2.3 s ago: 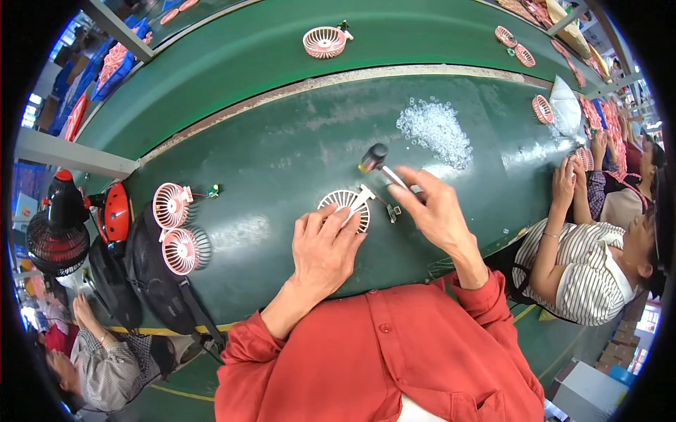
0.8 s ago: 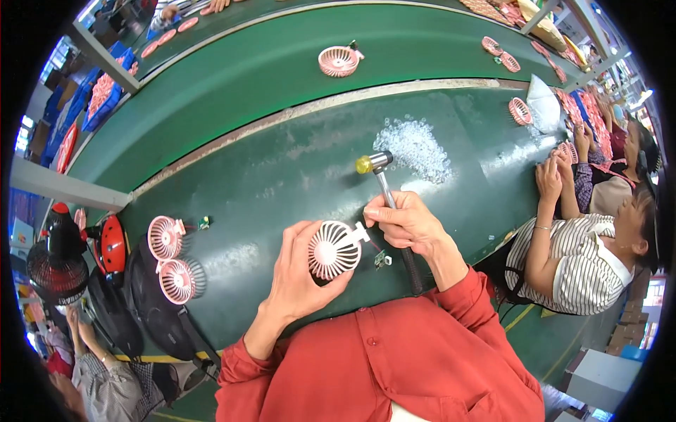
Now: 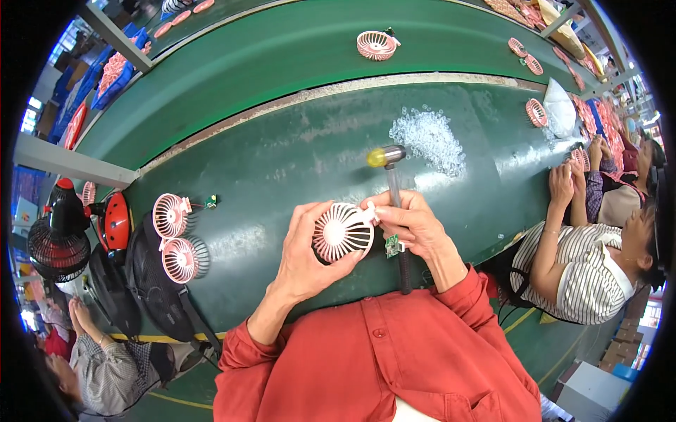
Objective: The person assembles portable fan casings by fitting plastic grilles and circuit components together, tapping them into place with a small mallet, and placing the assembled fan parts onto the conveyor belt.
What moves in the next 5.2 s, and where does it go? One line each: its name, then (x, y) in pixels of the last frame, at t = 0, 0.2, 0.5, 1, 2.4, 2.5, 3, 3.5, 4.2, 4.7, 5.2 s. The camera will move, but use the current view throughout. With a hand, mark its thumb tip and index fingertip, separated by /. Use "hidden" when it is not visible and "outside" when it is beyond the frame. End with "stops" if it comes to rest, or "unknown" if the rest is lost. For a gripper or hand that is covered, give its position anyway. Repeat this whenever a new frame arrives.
small mallet with yellow and black head: (394, 190) (388, 193) (404, 177) (384, 191) (368, 183) (366, 203) (363, 216) (345, 241) (386, 169) (383, 165) (362, 170)
pink fan casing with circuit board: (343, 232) (339, 228) (331, 215) (390, 31) stops
pink fan casing with circuit board: (170, 215) (170, 215) (170, 215) (165, 215) (325, 195) (317, 196) (323, 196) (333, 199) (335, 204) (334, 204) (329, 212)
left hand: (355, 255)/(332, 204) (355, 249)/(326, 199) (346, 218)/(327, 178) (193, 217)/(177, 211) (333, 219)/(342, 214) (327, 218)/(336, 215) (332, 218)/(337, 210) (328, 221)/(339, 224) (294, 51)/(285, 34) (325, 38)/(332, 26) (345, 232)/(340, 202)
right hand: (379, 207)/(366, 208) (368, 212)/(366, 201) (380, 194)/(379, 181) (366, 208)/(362, 207) (350, 203)/(348, 198) (350, 218)/(348, 210) (372, 240)/(366, 225) (357, 245)/(353, 230) (364, 190)/(361, 196) (360, 189)/(358, 192) (355, 188)/(366, 194)

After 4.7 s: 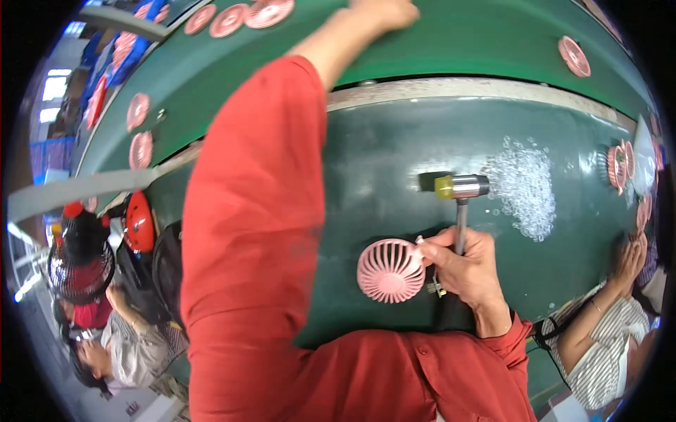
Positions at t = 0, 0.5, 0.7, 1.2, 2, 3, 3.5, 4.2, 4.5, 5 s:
small mallet with yellow and black head: (462, 217) (432, 213) (446, 232) (481, 230) (492, 254) (472, 272) (459, 277) (466, 272) (482, 254) (494, 272)
pink fan casing with circuit board: (391, 270) (374, 310) (373, 314) (368, 323) (376, 361) (389, 371) (385, 365) (380, 369) (390, 331) (297, 99)
left hand: outside (396, 297)/(399, 279) (394, 296)/(397, 282) (378, 304)/(385, 293) (389, 309)/(372, 273) (403, 325)/(393, 283) (399, 323)/(391, 282) (396, 321)/(383, 287) (409, 291)/(399, 224) (338, 105)/(345, 67)
right hand: (425, 246)/(422, 247) (419, 236)/(430, 239) (441, 251)/(451, 230) (477, 247)/(475, 242) (467, 268)/(458, 262) (440, 285)/(426, 284) (424, 297)/(424, 278) (427, 296)/(423, 277) (451, 268)/(453, 250) (461, 278)/(464, 266)

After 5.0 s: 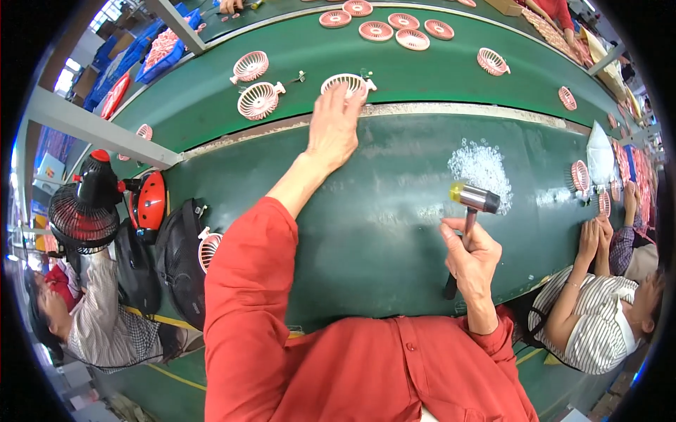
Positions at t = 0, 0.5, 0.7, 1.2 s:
small mallet with yellow and black head: (470, 222) (468, 227) (440, 221) (446, 203)
pink fan casing with circuit board: (258, 100) (275, 113) (359, 205) (416, 244)
left hand: (351, 118)/(359, 91) (283, 123)/(273, 125) (354, 176)/(351, 177) (354, 217)/(353, 203)
right hand: (445, 230)/(446, 222) (443, 234)/(438, 225) (418, 234)/(420, 214) (434, 212)/(427, 216)

